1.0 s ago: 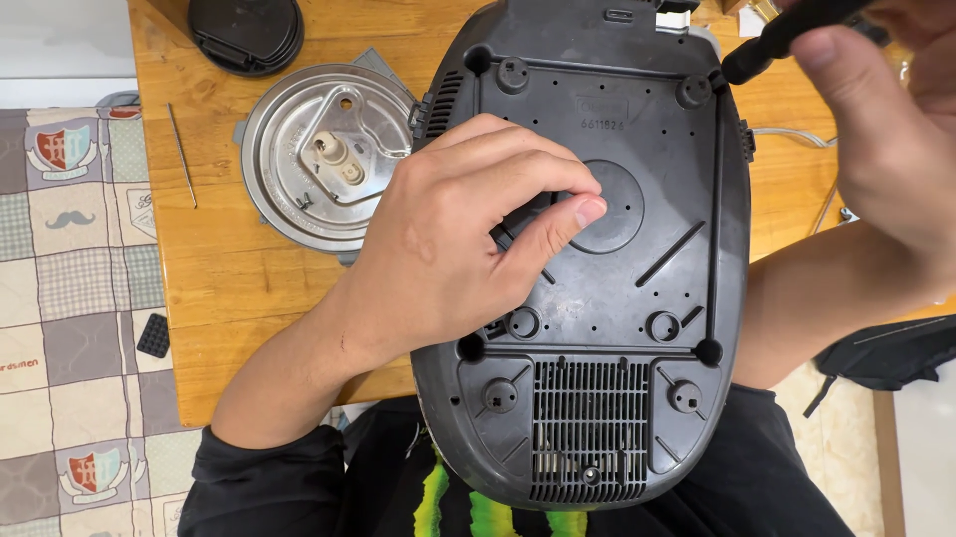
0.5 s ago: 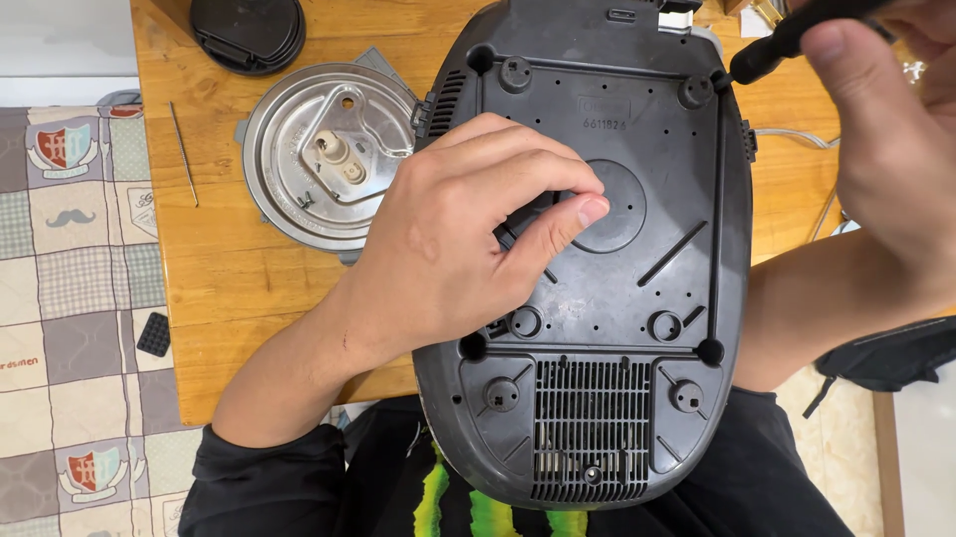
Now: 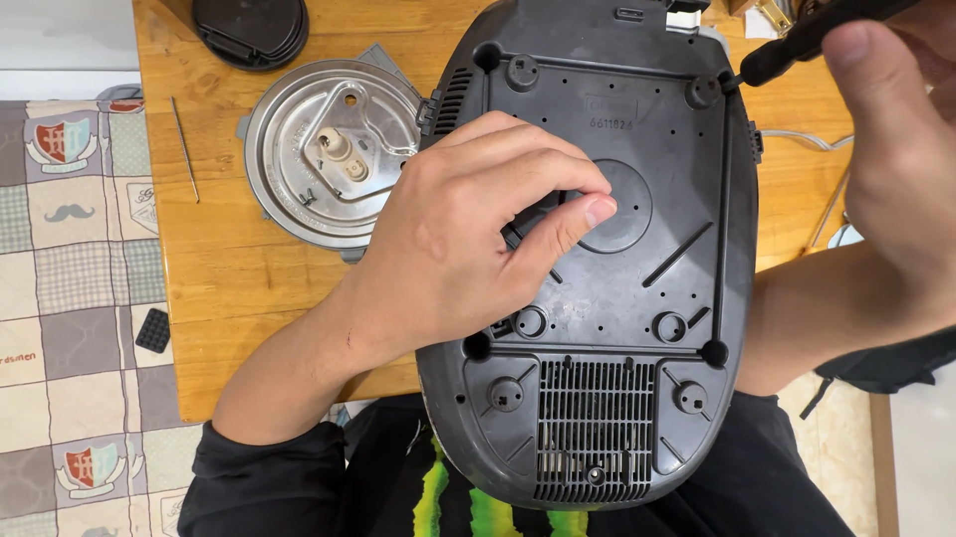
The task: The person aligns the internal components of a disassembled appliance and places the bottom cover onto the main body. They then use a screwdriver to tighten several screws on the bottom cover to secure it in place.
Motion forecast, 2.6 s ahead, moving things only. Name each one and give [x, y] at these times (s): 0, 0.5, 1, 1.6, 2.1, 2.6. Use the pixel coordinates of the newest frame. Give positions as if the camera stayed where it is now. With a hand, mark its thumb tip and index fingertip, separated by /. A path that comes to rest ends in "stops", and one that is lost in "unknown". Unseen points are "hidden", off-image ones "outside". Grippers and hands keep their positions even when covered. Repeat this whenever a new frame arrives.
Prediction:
left hand: [606, 202]/[601, 199] [608, 202]/[603, 200] [606, 199]/[601, 198] [610, 200]/[603, 202] [606, 203]/[599, 203] [463, 78]/[449, 98]
right hand: [851, 23]/[845, 5] [837, 22]/outside [815, 9]/[854, 14] [848, 5]/[841, 8] outside/[886, 13] outside

